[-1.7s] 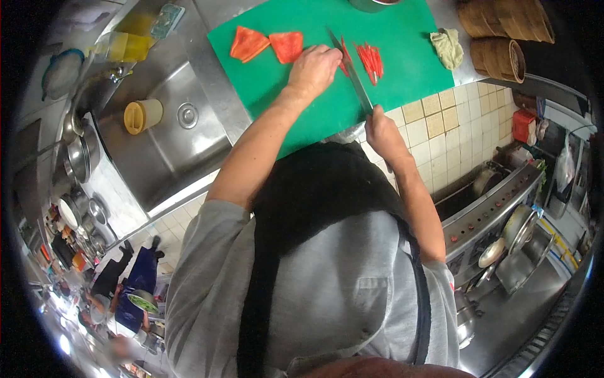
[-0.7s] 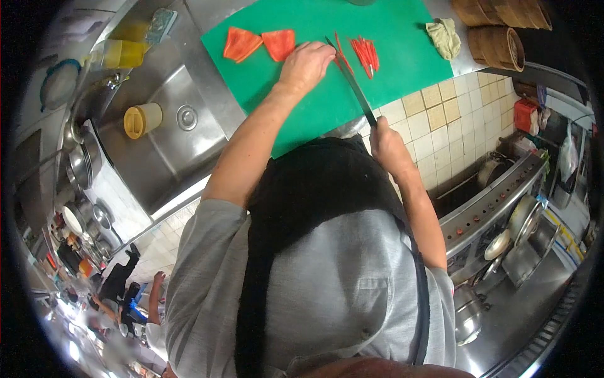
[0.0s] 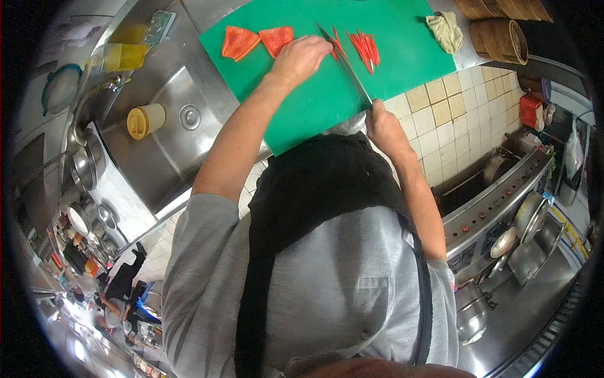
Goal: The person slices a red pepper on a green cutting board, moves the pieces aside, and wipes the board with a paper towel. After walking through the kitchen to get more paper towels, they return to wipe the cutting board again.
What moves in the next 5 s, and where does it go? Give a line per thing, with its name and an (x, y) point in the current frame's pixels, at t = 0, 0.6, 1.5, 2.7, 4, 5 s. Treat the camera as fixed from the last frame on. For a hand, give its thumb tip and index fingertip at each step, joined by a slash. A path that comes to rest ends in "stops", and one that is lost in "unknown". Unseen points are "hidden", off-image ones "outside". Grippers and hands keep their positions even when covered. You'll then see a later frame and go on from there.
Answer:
kitchen knife: (353, 77) (357, 84) (357, 85) (360, 98) (423, 93) (385, 108)
red pepper piece: (276, 40) (276, 40) (276, 40) (276, 40) (276, 40) (289, 49)
left hand: (328, 52)/(328, 47) (327, 53)/(327, 47) (327, 52)/(326, 47) (344, 36)/(350, 26) (387, 85)/(387, 57) (280, 58)/(260, 50)
right hand: (369, 114)/(375, 111) (373, 123)/(377, 114) (371, 120)/(378, 118) (383, 136)/(390, 135) (447, 125)/(450, 111) (417, 139)/(416, 128)

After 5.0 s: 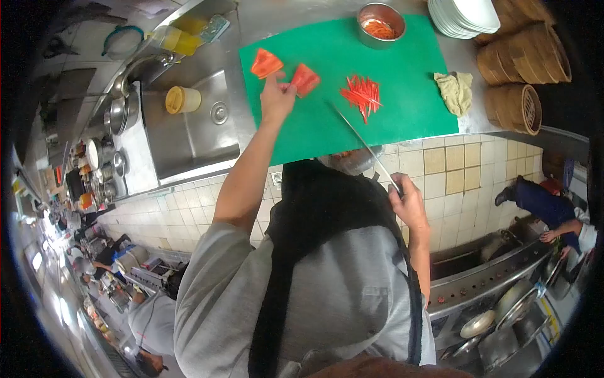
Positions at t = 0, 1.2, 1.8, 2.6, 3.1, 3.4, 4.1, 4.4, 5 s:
kitchen knife: (370, 151) (339, 129) (338, 135) (335, 130) (352, 120) (341, 125) (340, 132) (340, 133) (339, 121)
red pepper piece: (304, 80) (315, 105) (317, 107) (318, 107) (294, 104) (306, 106) (326, 106) stops
left hand: (294, 87)/(280, 76) (312, 113)/(315, 98) (315, 114)/(317, 94) (316, 113)/(316, 95) (290, 101)/(292, 90) (300, 107)/(301, 97) (324, 113)/(323, 95) stops
right hand: (392, 188)/(394, 177) (348, 172)/(354, 169) (344, 176)/(350, 173) (339, 169)/(345, 166) (355, 162)/(361, 159) (348, 164)/(354, 159) (346, 170)/(353, 169) (345, 172)/(351, 169) (347, 159)/(351, 157)

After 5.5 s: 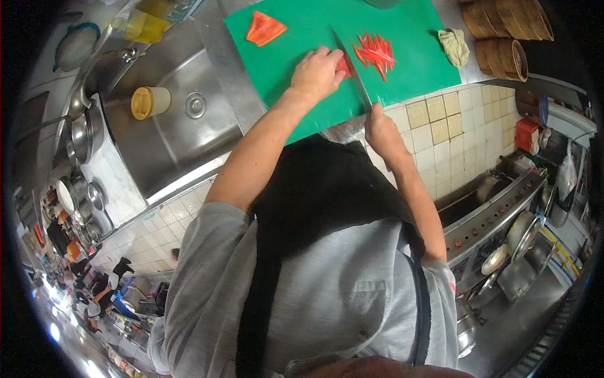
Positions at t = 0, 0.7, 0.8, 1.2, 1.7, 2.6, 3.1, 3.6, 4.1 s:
kitchen knife: (358, 79) (357, 80) (357, 82) (356, 80) (358, 92) (355, 83) (353, 76) (353, 85) (356, 95)
right hand: (369, 118)/(374, 114) (370, 119)/(374, 116) (373, 121)/(378, 119) (368, 117)/(372, 115) (370, 129)/(376, 127) (369, 121)/(376, 119) (366, 112)/(371, 112) (363, 122)/(370, 120) (371, 135)/(376, 134)

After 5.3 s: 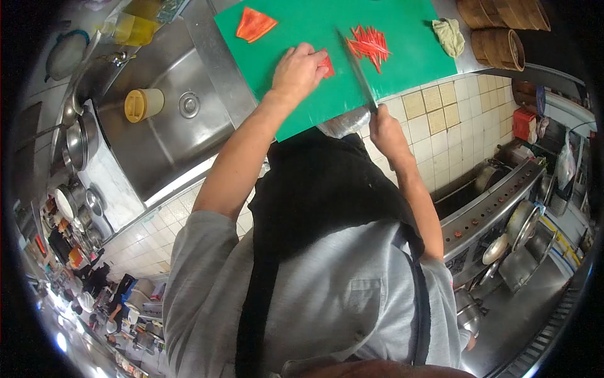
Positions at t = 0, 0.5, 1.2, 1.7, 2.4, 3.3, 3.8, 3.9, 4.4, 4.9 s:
red pepper piece: (325, 64) (341, 61) (341, 60) (340, 60) (340, 60) (338, 60) (338, 58) (338, 59) stops
left hand: (324, 69)/(324, 52) (339, 63)/(338, 49) (340, 64)/(338, 49) (339, 63)/(337, 49) (338, 64)/(336, 49) (337, 64)/(335, 50) (337, 65)/(335, 52) stops
right hand: (372, 116)/(378, 113) (374, 119)/(380, 118) (368, 107)/(374, 105) (367, 108)/(373, 106) (368, 109)/(374, 108) (366, 116)/(372, 115) (367, 119)/(373, 119) (362, 108)/(369, 108) (367, 121)/(373, 120) (376, 112)/(382, 111)

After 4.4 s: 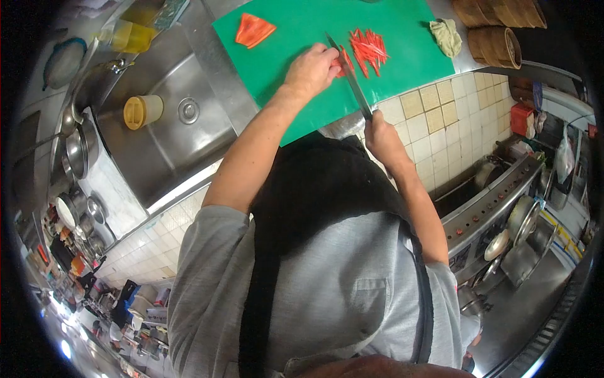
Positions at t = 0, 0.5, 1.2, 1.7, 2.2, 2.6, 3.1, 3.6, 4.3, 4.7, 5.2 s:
kitchen knife: (355, 87) (364, 78) (357, 90) (354, 85) (351, 79) (348, 76) (349, 83) (353, 89) (349, 85) stops
right hand: (368, 124)/(374, 123) (376, 115)/(382, 113) (374, 128)/(378, 126) (371, 123)/(377, 122) (370, 117)/(376, 115) (362, 109)/(368, 107) (363, 118)/(369, 117) (367, 127)/(372, 124) (361, 119)/(368, 118) (368, 123)/(375, 122) (368, 118)/(374, 117)

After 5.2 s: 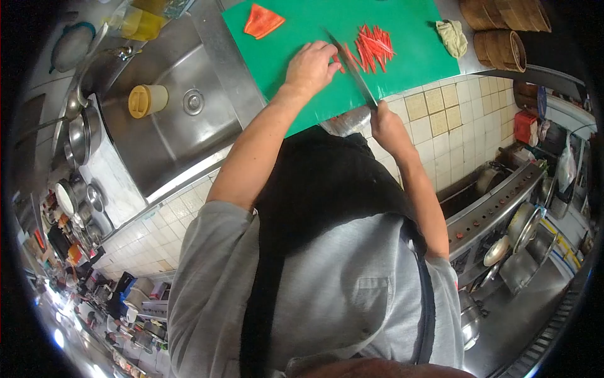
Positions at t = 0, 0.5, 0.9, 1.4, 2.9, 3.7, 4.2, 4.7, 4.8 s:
kitchen knife: (358, 77) (362, 78) (356, 84) (352, 77) (355, 82) (354, 86) (368, 101) (364, 100) (369, 91)
left hand: (338, 65)/(334, 55) (334, 58)/(331, 53) (335, 58)/(334, 56) (335, 58)/(333, 55) (331, 57)/(330, 53) (334, 55)/(331, 54) (338, 51)/(334, 51) (299, 12)/(300, 8) (297, 31)/(298, 27)
right hand: (373, 112)/(379, 112) (374, 116)/(381, 117) (372, 120)/(378, 119) (366, 112)/(372, 112) (370, 118)/(374, 114) (366, 121)/(373, 121) (383, 144)/(390, 142) (387, 131)/(393, 129) (396, 122)/(402, 120)

